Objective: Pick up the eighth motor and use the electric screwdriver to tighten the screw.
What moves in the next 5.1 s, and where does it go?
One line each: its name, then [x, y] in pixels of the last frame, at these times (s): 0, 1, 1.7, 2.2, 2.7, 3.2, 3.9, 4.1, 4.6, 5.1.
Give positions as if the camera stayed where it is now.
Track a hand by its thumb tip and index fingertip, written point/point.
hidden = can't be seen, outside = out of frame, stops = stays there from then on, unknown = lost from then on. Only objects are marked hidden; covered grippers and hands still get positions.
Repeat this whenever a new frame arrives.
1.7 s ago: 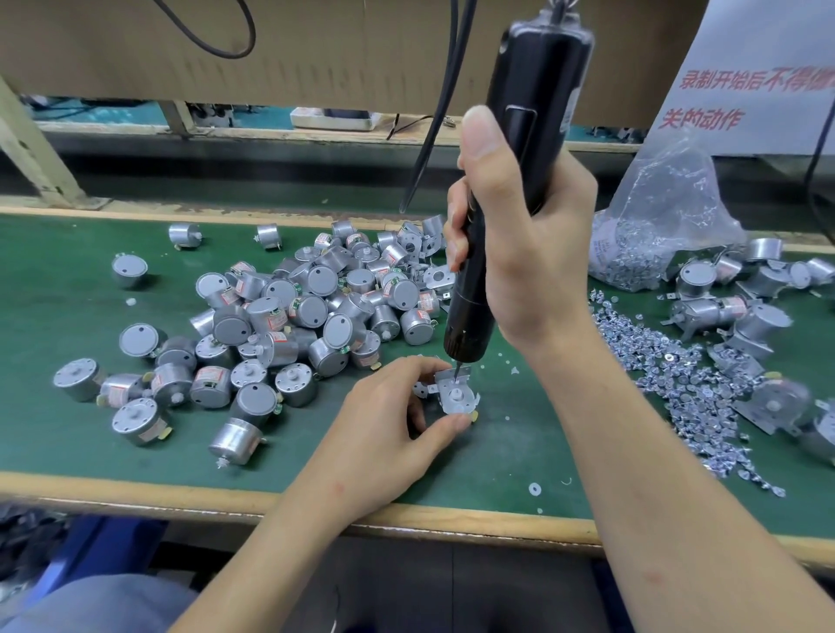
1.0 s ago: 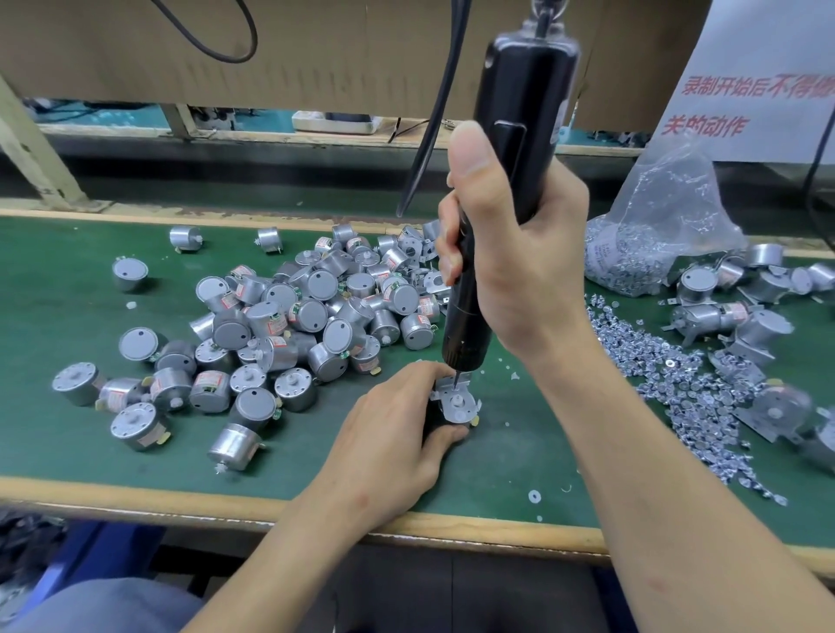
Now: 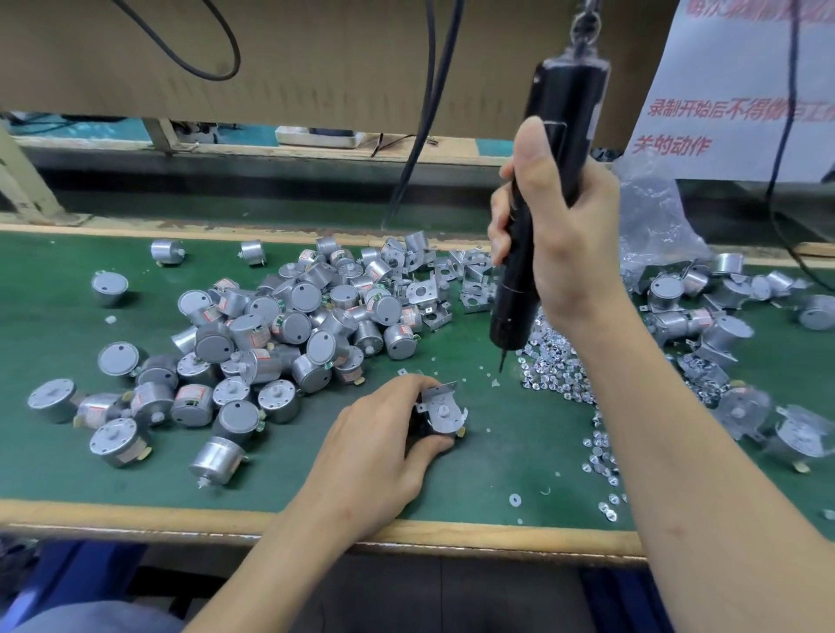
black electric screwdriver: [543, 198] [576, 227] [574, 228] [571, 231] [553, 237] [561, 233] [552, 212] [539, 211] [514, 238] [491, 248]
right hand: [516, 132]/[506, 192] [548, 172]/[532, 221] [546, 173]/[532, 217] [543, 178]/[536, 217] [531, 183]/[510, 227] [539, 180]/[518, 216] [535, 139]/[511, 211] [526, 143]/[499, 235] [487, 170]/[470, 241] [445, 202]/[442, 263]

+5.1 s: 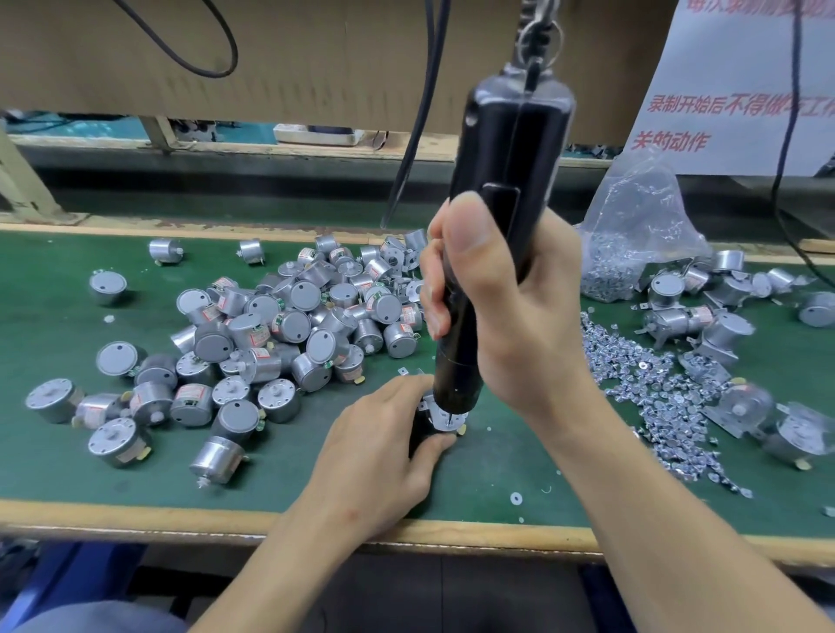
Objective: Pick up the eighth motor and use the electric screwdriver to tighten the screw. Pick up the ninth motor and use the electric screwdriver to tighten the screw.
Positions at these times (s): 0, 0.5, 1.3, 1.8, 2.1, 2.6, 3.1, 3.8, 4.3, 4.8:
black electric screwdriver: [493, 245] [482, 249] [486, 168] [541, 115] [541, 115] [541, 115] [450, 146] [582, 203] [622, 248] [610, 238]
silver motor with bracket: [444, 415] [442, 417] [442, 414] [493, 401] [727, 338] outside hidden hidden hidden hidden
silver cylindrical motor: hidden hidden [357, 363] [357, 363] [357, 363] [357, 363] [357, 363] [359, 356] [464, 433] [451, 434]
left hand: [454, 435]/[449, 400] [454, 433]/[443, 403] [454, 430]/[440, 389] [487, 431]/[484, 376] [548, 414]/[528, 358] [551, 416]/[540, 368] [405, 375]/[383, 340] [371, 361]/[349, 337] [476, 446]/[467, 414] [459, 446]/[459, 413]
right hand: [447, 199]/[443, 261] [430, 206]/[446, 268] [422, 291]/[439, 311] [482, 399]/[479, 383] [722, 343]/[695, 348] [679, 265]/[649, 268] [391, 202]/[446, 170] [531, 200]/[523, 274] [564, 238]/[538, 297] [563, 229]/[530, 286]

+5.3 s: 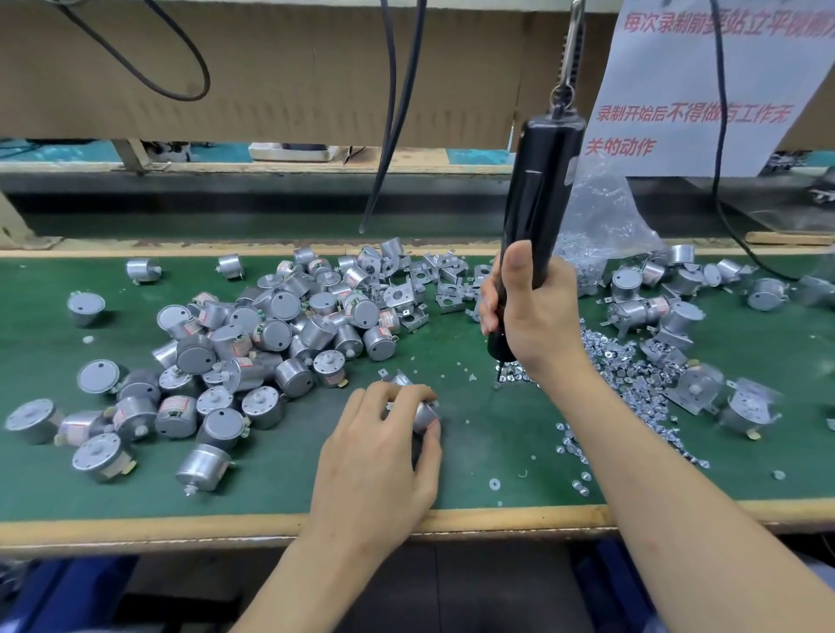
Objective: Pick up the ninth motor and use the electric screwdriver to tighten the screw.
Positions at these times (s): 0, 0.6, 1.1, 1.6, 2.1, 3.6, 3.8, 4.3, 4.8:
black electric screwdriver: [531, 238] [532, 234] [522, 240] [520, 244] [522, 246] [538, 256] [532, 257] [530, 267] [521, 259]
silver cylindrical motor: [423, 418] [417, 419] [413, 421] [410, 420] [407, 425] [413, 421] [413, 423] [418, 425] [421, 426]
left hand: [431, 428]/[429, 404] [429, 429]/[414, 413] [430, 428]/[408, 415] [428, 427]/[404, 418] [425, 430]/[398, 421] [442, 427]/[407, 416] [434, 436]/[408, 418] [435, 424]/[402, 411] [391, 404]/[402, 358]
right hand: [516, 229]/[495, 285] [520, 226]/[495, 284] [502, 231]/[495, 296] [517, 231]/[492, 303] [519, 231]/[496, 293] [536, 234]/[503, 297] [527, 235]/[502, 305] [522, 241]/[503, 303] [513, 241]/[504, 305]

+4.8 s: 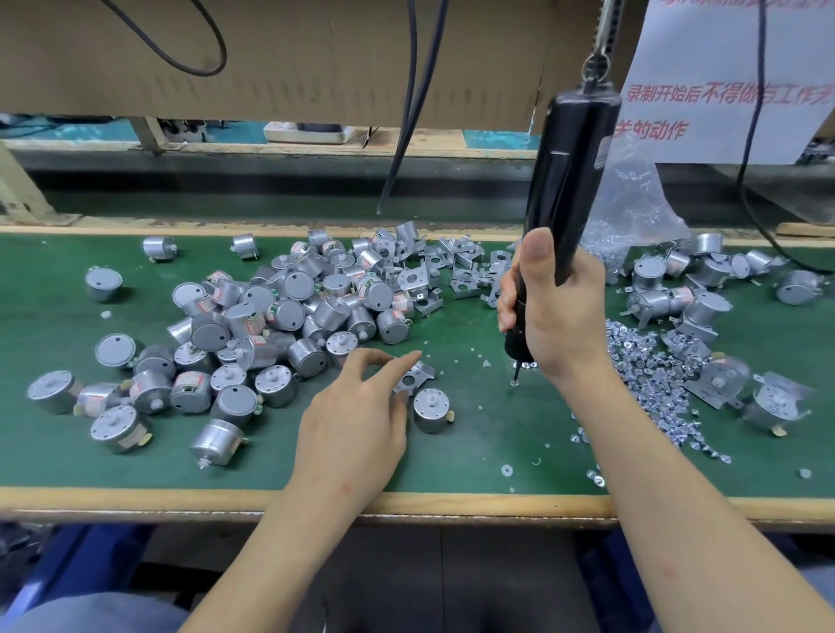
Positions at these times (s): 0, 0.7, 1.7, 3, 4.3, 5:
black electric screwdriver: [556, 224] [546, 234] [546, 234] [477, 199] [445, 209] [470, 208]
metal mounting bracket: [415, 376] [422, 377] [416, 381] [433, 402] stops
left hand: [403, 387]/[416, 342] [410, 390]/[408, 357] [407, 388]/[414, 367] [441, 427]/[437, 378] stops
right hand: [538, 218]/[523, 288] [523, 232]/[505, 291] [521, 232]/[507, 291] [453, 201]/[438, 279] [424, 213]/[420, 295] [452, 213]/[425, 279]

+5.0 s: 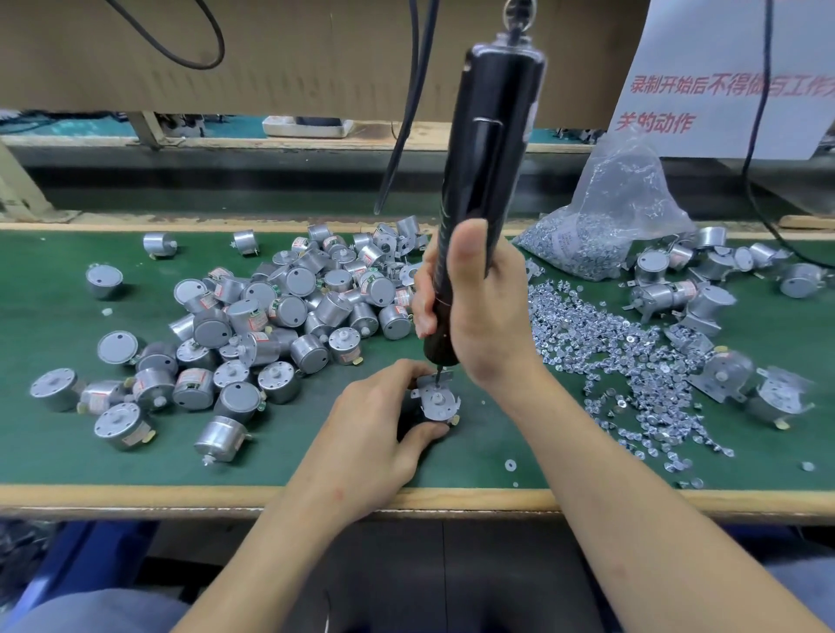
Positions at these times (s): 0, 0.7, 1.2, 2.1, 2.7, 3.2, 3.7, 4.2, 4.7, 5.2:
black electric screwdriver: [475, 202] [577, 217] [574, 210] [572, 216] [557, 217] [504, 187] [486, 221] [471, 229] [471, 226] [526, 83]
silver cylindrical motor: [438, 407] [439, 406] [440, 406] [440, 406] [440, 406] [442, 406] [442, 408] [441, 408] [438, 403] [467, 387]
metal mounting bracket: [437, 398] [436, 394] [437, 394] [437, 394] [438, 394] [439, 396] [437, 400] [435, 402] [434, 397] [467, 376]
left hand: [448, 424]/[439, 378] [450, 428]/[441, 383] [450, 428]/[441, 382] [447, 429]/[441, 383] [449, 428]/[441, 380] [450, 429]/[442, 383] [451, 425]/[442, 383] [454, 421]/[433, 394] [452, 419]/[435, 383] [469, 421]/[469, 360]
right hand: [457, 208]/[429, 274] [570, 208]/[528, 273] [562, 204]/[520, 271] [557, 211]/[528, 276] [543, 211]/[516, 272] [487, 211]/[450, 290] [464, 230]/[436, 307] [444, 246]/[429, 317] [425, 259]/[432, 298] [477, 372]/[478, 360]

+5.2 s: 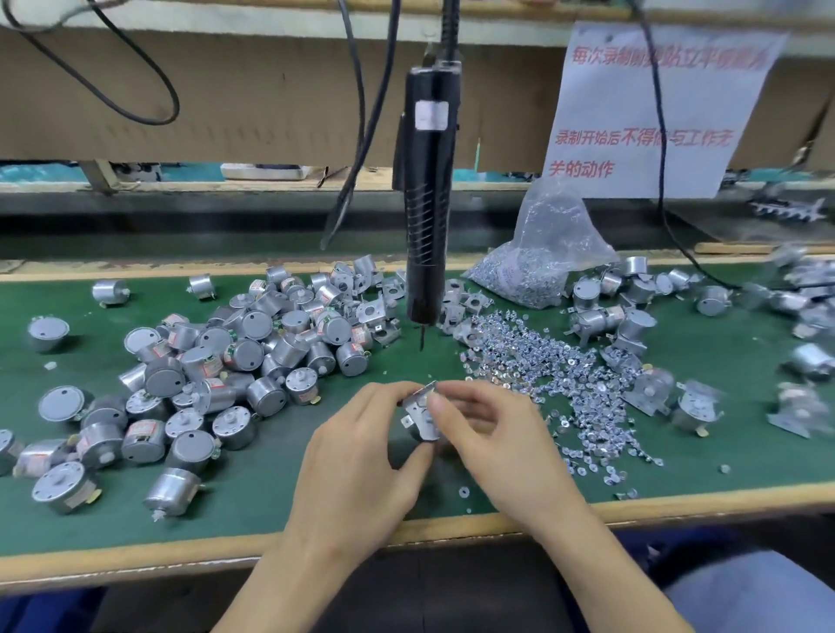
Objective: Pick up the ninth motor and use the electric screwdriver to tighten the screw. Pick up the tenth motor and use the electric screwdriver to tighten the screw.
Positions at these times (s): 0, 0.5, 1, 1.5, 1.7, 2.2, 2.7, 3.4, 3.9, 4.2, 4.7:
black electric screwdriver: [428, 196] [428, 196] [428, 196] [390, 209] [423, 221] [457, 234] [453, 246] [459, 240] [462, 241] [459, 243] [466, 220]
silver cylindrical motor: [303, 385] [303, 385] [313, 386] [323, 388] [346, 397] [405, 409] stops
left hand: [423, 451]/[420, 393] [504, 438]/[490, 385] [369, 392]/[345, 373] [331, 409]/[306, 390] [359, 404]/[336, 384] [431, 417]/[393, 408] [425, 423]/[401, 399] [424, 419]/[398, 400] [425, 419]/[399, 402] [429, 418]/[397, 401] [389, 324]/[371, 302]
right hand: [429, 403]/[431, 391] [698, 334]/[633, 320] [399, 312]/[400, 312] [372, 223]/[399, 265] [434, 215]/[430, 276] [464, 240]/[444, 290] [452, 250]/[441, 301] [457, 246]/[441, 299] [459, 246]/[446, 299] [457, 246]/[446, 301] [464, 230]/[442, 294]

